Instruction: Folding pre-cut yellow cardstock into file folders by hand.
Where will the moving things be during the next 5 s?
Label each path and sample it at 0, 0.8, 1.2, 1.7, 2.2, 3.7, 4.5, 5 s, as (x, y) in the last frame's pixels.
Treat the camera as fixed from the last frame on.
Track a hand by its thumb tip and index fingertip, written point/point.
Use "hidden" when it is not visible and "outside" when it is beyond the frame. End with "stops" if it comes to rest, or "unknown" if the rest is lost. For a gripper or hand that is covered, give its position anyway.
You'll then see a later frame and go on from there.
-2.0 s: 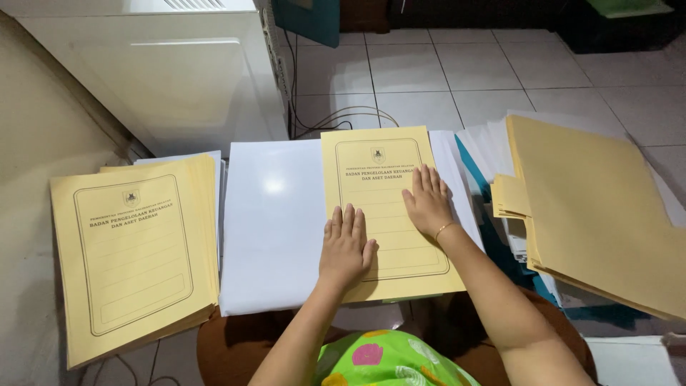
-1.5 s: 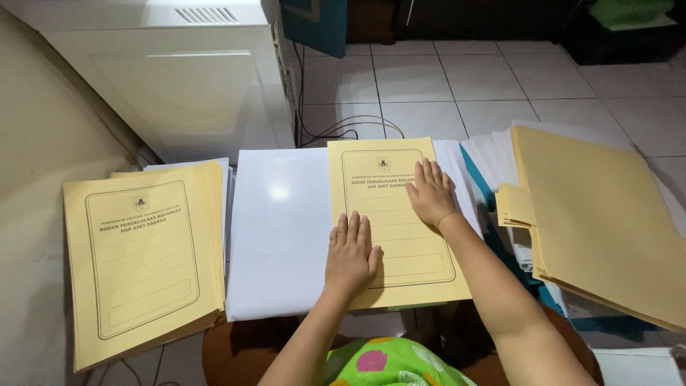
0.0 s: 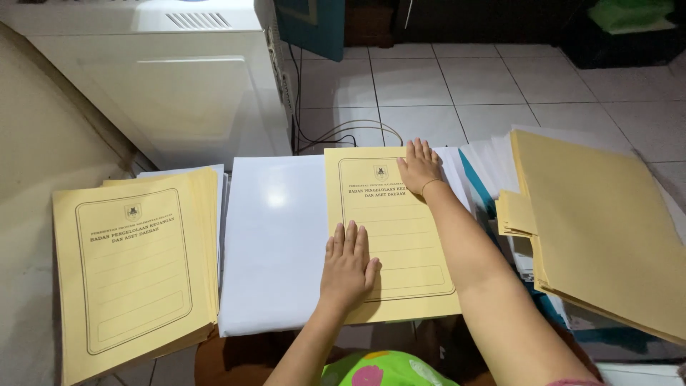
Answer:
left hand: (376, 259)/(362, 230) (372, 259)/(359, 228) (372, 252)/(353, 222) (371, 174)/(342, 154) (370, 231)/(340, 206) (363, 169)/(338, 150) (424, 285)/(411, 250) (370, 267)/(345, 238)
right hand: (397, 157)/(410, 143) (371, 294)/(376, 260) (428, 266)/(440, 238) (429, 273)/(444, 242) (424, 267)/(437, 240) stops

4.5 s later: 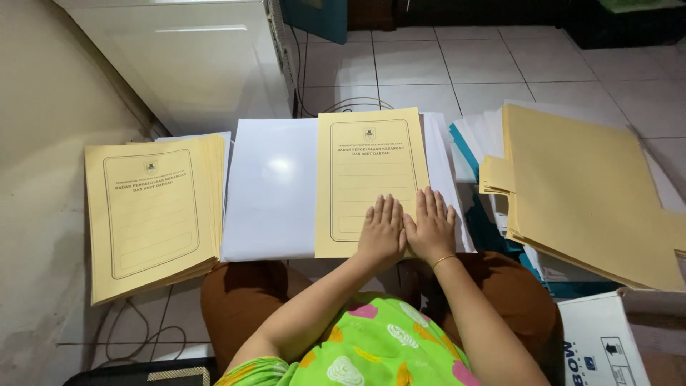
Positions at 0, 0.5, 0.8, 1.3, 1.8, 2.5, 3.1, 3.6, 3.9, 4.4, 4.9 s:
left hand: (406, 232)/(396, 202) (358, 216)/(338, 193) (357, 149)/(337, 130) (358, 180)/(338, 159) (406, 232)/(397, 203) (360, 173)/(340, 152) (358, 171)/(337, 150) (387, 228)/(366, 201) (369, 223)/(355, 197) (353, 220)/(336, 195) (344, 216)/(333, 191)
right hand: (404, 217)/(420, 193) (405, 216)/(420, 194) (406, 220)/(420, 196) (406, 217)/(421, 194) (405, 214)/(420, 191) (406, 219)/(420, 196) (407, 219)/(422, 196) (403, 216)/(419, 193) (403, 217)/(418, 195) (359, 224)/(364, 201) (409, 218)/(418, 199)

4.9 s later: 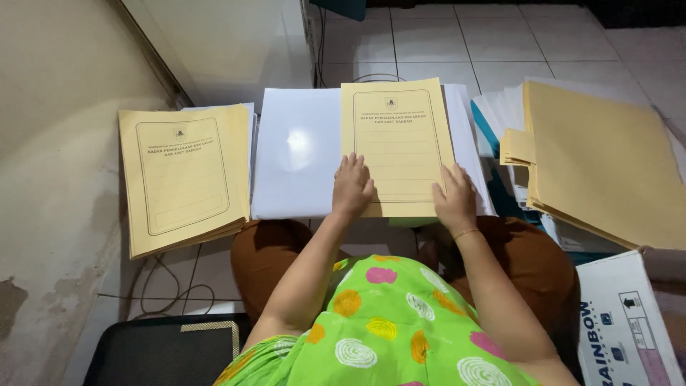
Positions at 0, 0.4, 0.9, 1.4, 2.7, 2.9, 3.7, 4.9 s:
yellow cardstock file folder: (396, 145) (397, 146) (216, 152) (171, 172) (191, 167) stops
yellow cardstock file folder: (602, 161) (602, 161) (602, 161) (602, 161) (609, 152) (610, 149) (532, 144) (353, 151)
left hand: (370, 181)/(360, 157) (349, 209)/(340, 202) (171, 228)/(170, 221) (132, 252)/(126, 253) (523, 149)/(499, 154) (517, 150)/(513, 144) (455, 176)/(465, 161) (374, 172)/(353, 149)
right hand: (433, 185)/(442, 167) (459, 206)/(468, 196) (283, 189)/(288, 174) (209, 222)/(230, 188) (549, 191)/(552, 188) (570, 195)/(605, 204) (520, 213)/(525, 216) (445, 167)/(460, 144)

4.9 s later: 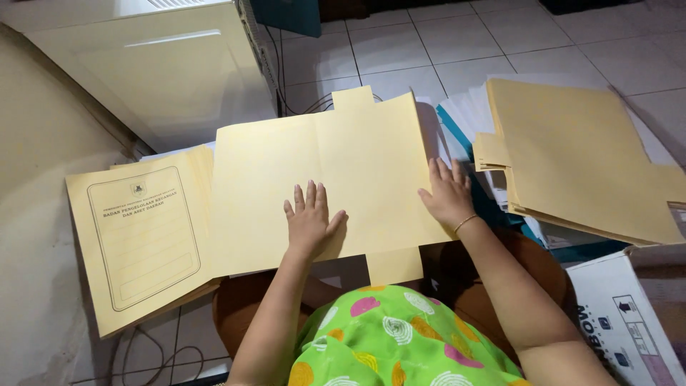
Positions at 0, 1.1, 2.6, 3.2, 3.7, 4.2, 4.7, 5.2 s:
yellow cardstock file folder: (322, 188) (316, 178) (325, 174) (322, 172) (322, 180) stops
left hand: (346, 211)/(321, 187) (349, 211)/(321, 185) (338, 204)/(327, 184) (335, 203)/(323, 181) stops
right hand: (420, 190)/(432, 163) (414, 204)/(436, 182) (393, 116)/(416, 104) (421, 210)/(432, 186) (414, 254)/(433, 209) (361, 215)/(370, 190) (378, 208)/(386, 185) (386, 205)/(396, 182)

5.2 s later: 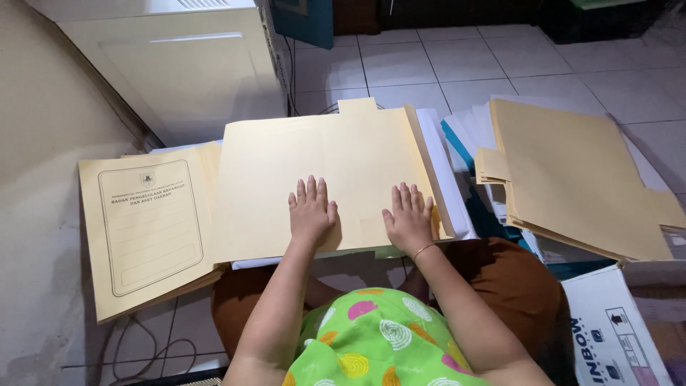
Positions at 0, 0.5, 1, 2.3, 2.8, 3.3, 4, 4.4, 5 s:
left hand: (333, 203)/(321, 182) (334, 205)/(322, 185) (340, 144)/(326, 130) (358, 123)/(342, 112) (363, 124)/(345, 111) (363, 124)/(350, 110) (356, 233)/(337, 212) (350, 154)/(328, 139) (355, 240)/(334, 213)
right hand: (384, 211)/(395, 190) (375, 218)/(379, 197) (411, 190)/(418, 172) (412, 198)/(420, 173) (411, 202)/(425, 177) (412, 201)/(425, 177) (410, 194)/(422, 177) stops

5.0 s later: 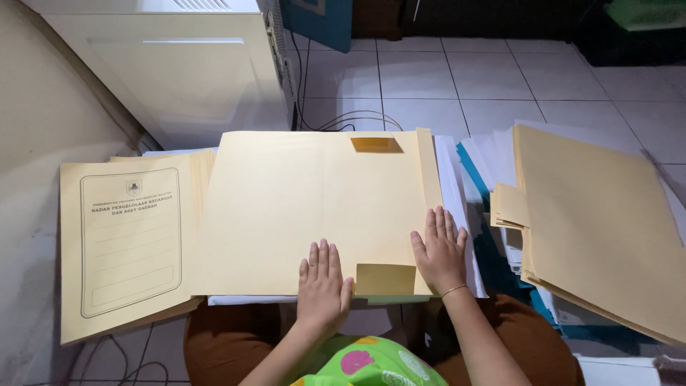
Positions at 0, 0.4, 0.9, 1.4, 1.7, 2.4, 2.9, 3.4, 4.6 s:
yellow cardstock file folder: (323, 210) (320, 211) (323, 209) (319, 208) (298, 223) (353, 222) (356, 217) stops
left hand: (350, 280)/(330, 247) (356, 174)/(334, 155) (357, 231)/(343, 203) (209, 262)/(191, 259) (166, 253)/(163, 235) (349, 251)/(326, 219) (353, 254)/(330, 219) (349, 253)/(325, 219) (338, 245)/(327, 218)
right hand: (415, 235)/(433, 211) (413, 233)/(429, 213) (414, 232)/(429, 212) (419, 224)/(420, 213) (392, 228)/(397, 222) (410, 228)/(420, 207) (365, 180)/(387, 164) (364, 189)/(383, 169) (371, 190)/(388, 172)

